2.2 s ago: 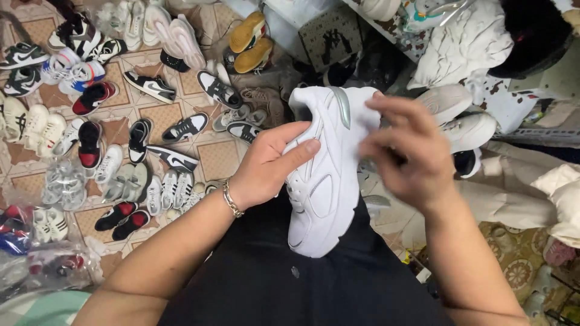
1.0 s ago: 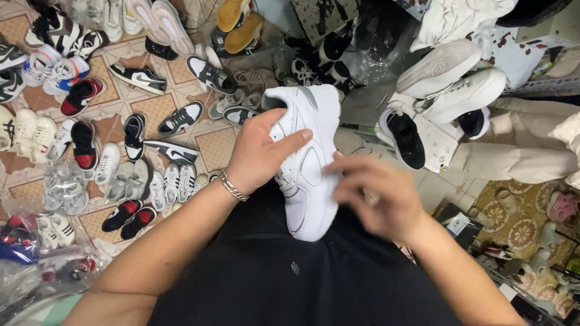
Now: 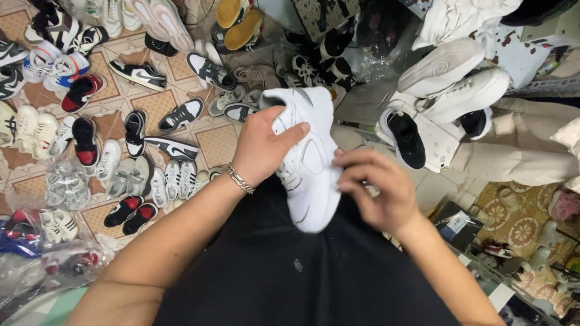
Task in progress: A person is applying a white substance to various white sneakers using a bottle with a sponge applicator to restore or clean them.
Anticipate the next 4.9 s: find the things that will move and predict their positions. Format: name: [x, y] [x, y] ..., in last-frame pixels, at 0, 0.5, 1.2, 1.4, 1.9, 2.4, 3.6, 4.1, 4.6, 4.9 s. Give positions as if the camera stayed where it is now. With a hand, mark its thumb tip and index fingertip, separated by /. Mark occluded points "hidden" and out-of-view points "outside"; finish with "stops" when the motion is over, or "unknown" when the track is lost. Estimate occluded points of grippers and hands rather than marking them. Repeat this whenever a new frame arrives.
white sneaker with silver heel stripe: [310, 158] [308, 158] [316, 156] [318, 159] [312, 156] [323, 153] [291, 159] [297, 155] [300, 156] [324, 140]
small white applicator piece: hidden hidden hidden [343, 181] [337, 176] [330, 171] [358, 158] [364, 151] [362, 152] [383, 138]
left hand: [308, 122]/[300, 125] [300, 123]/[294, 127] [312, 125]/[294, 117] [313, 127]/[295, 115] [310, 121]/[294, 134] [319, 115]/[307, 149] [284, 144]/[263, 143] [290, 151]/[262, 153] [287, 145]/[261, 151] [313, 114]/[289, 126]
right hand: [336, 189]/[338, 192] [330, 201]/[332, 204] [336, 186]/[338, 190] [339, 180]/[342, 185] [333, 197]/[337, 202] [332, 168]/[333, 170] [367, 155]/[362, 158] [367, 151]/[365, 155] [361, 153]/[362, 157] [385, 133]/[387, 134]

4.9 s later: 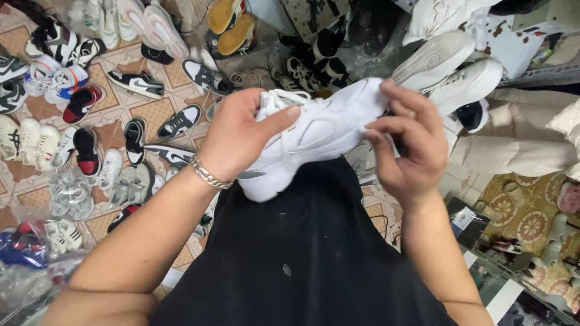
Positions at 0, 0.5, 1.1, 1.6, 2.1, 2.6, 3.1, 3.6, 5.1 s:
white sneaker with silver heel stripe: [308, 136] [306, 142] [303, 149] [306, 147] [336, 131] [349, 136] [344, 136] [339, 138] [334, 130]
left hand: [296, 110]/[273, 123] [303, 114]/[297, 122] [303, 131]/[297, 134] [309, 126]/[303, 128] [336, 112]/[328, 118] [341, 117]/[331, 125] [338, 118]/[328, 122] [330, 124]/[321, 123] [334, 138]/[330, 150]
right hand: [366, 125]/[369, 126] [339, 124]/[345, 127] [338, 123]/[343, 131] [334, 129]/[339, 134] [368, 97]/[372, 101] [371, 112]/[377, 116] [369, 110]/[372, 114] [361, 125]/[365, 125] [367, 146]/[370, 152]

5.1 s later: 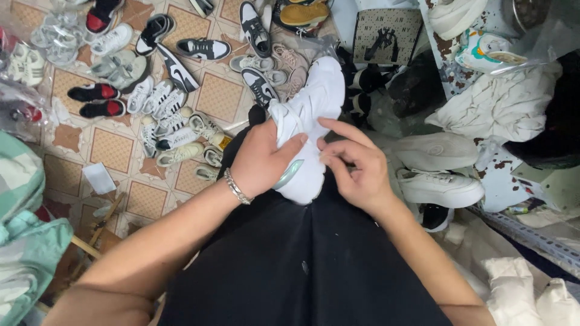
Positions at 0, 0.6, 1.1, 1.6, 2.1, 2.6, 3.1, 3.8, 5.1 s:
white sneaker with silver heel stripe: [308, 127] [299, 126] [293, 146] [298, 154] [296, 152] [299, 155] [301, 154] [294, 155] [283, 161]
left hand: [303, 132]/[294, 142] [296, 129]/[286, 139] [297, 143]/[279, 154] [299, 125]/[291, 145] [299, 124]/[294, 142] [301, 123]/[298, 140] [300, 121]/[297, 139] [318, 127]/[287, 143] [303, 123]/[286, 149]
right hand: [323, 156]/[322, 164] [308, 161]/[305, 166] [316, 146]/[315, 149] [314, 150]/[313, 156] [305, 164]/[307, 169] [315, 163]/[314, 168] [320, 158]/[320, 166] [335, 145]/[330, 151] [315, 157]/[313, 162]

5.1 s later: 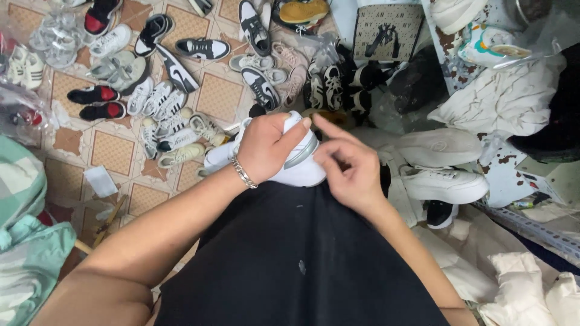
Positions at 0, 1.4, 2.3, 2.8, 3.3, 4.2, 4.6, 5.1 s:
white sneaker with silver heel stripe: [285, 158] [282, 158] [278, 152] [262, 128] [257, 115] [233, 114] [264, 104] [315, 94]
small white applicator piece: hidden hidden [311, 142] [348, 130] [299, 129] [298, 123] [297, 120] hidden
left hand: [305, 120]/[288, 147] [288, 117]/[276, 145] [295, 111]/[282, 138] [252, 99]/[242, 123] [238, 105]/[252, 118] [229, 94]/[216, 113] [259, 107]/[246, 97] [344, 41]/[304, 64]
right hand: [317, 154]/[316, 159] [318, 161]/[319, 169] [312, 144]/[310, 149] [353, 128]/[349, 131] [306, 123]/[305, 127] [248, 135]/[251, 142] [297, 120]/[297, 127] [347, 89]/[352, 94]

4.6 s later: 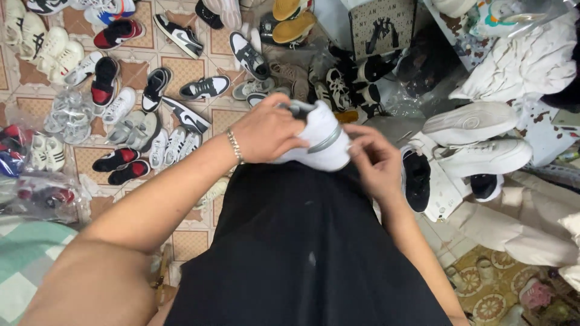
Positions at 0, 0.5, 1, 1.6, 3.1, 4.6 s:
white sneaker with silver heel stripe: [313, 139] [350, 117] [351, 129] [338, 145] [331, 146] [313, 140]
left hand: [310, 143]/[293, 136] [392, 69]/[356, 98] [390, 83]/[362, 105] [364, 115]/[353, 123] [346, 116]/[333, 128] [336, 104]/[319, 115]
right hand: [349, 145]/[350, 151] [412, 113]/[415, 116] [418, 161]/[415, 162] [401, 175]/[403, 179] [389, 183]/[390, 186] [341, 176]/[345, 177]

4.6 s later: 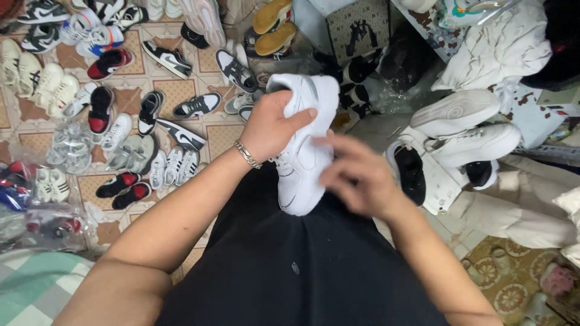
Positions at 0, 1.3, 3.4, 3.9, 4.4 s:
white sneaker with silver heel stripe: [304, 145] [337, 82] hidden outside outside
clear plastic bag: hidden hidden hidden [458, 26] [425, 25]
left hand: [312, 107]/[297, 120] [336, 104]/[328, 89] unknown
right hand: [319, 176]/[324, 178] outside outside outside outside/[460, 29]

